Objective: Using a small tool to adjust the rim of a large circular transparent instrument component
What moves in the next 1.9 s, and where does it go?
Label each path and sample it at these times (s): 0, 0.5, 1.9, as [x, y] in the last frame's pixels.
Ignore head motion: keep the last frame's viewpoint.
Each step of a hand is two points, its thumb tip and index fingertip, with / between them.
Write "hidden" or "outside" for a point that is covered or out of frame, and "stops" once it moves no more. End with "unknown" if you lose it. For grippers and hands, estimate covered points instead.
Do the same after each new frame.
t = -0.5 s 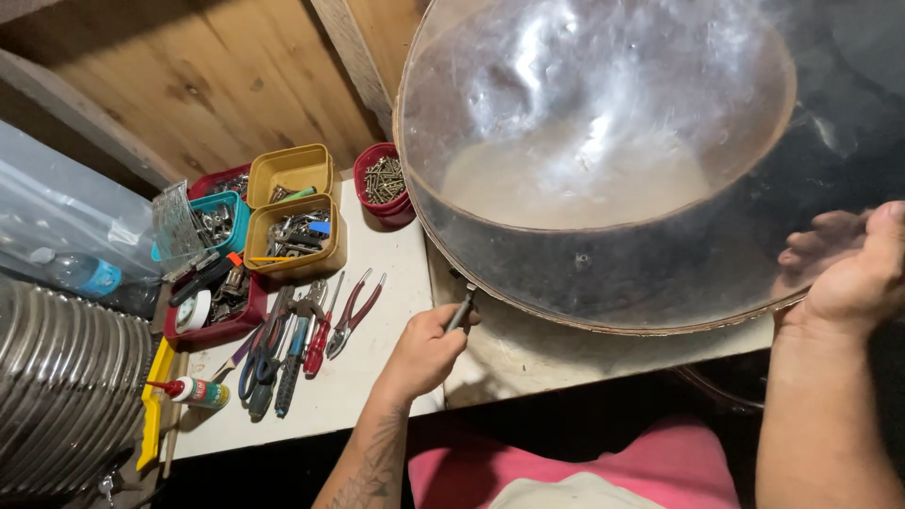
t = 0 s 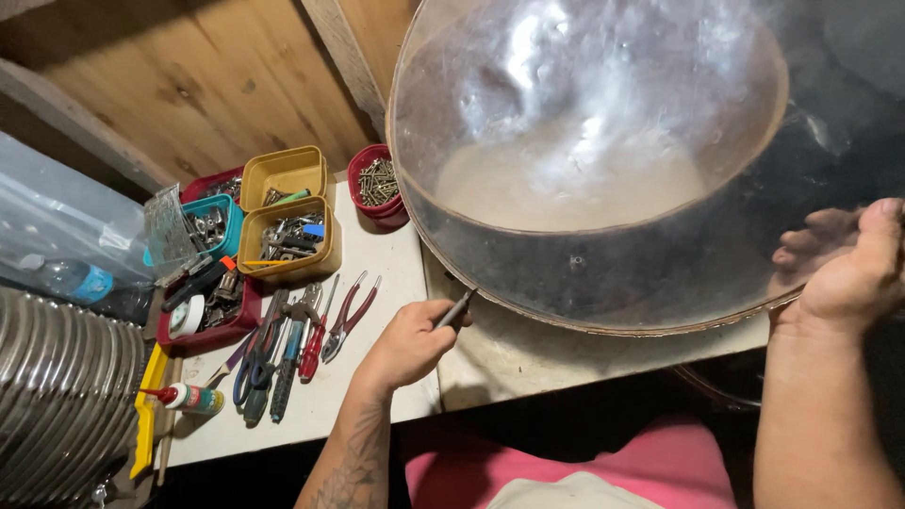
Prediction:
small dark-handled pliers: [457, 310] [454, 310] [437, 316]
left hand: [444, 332]/[469, 324] [443, 331]/[470, 326] [431, 328]/[446, 332]
right hand: [888, 207]/[855, 212] [888, 207]/[855, 212] [863, 210]/[832, 216]

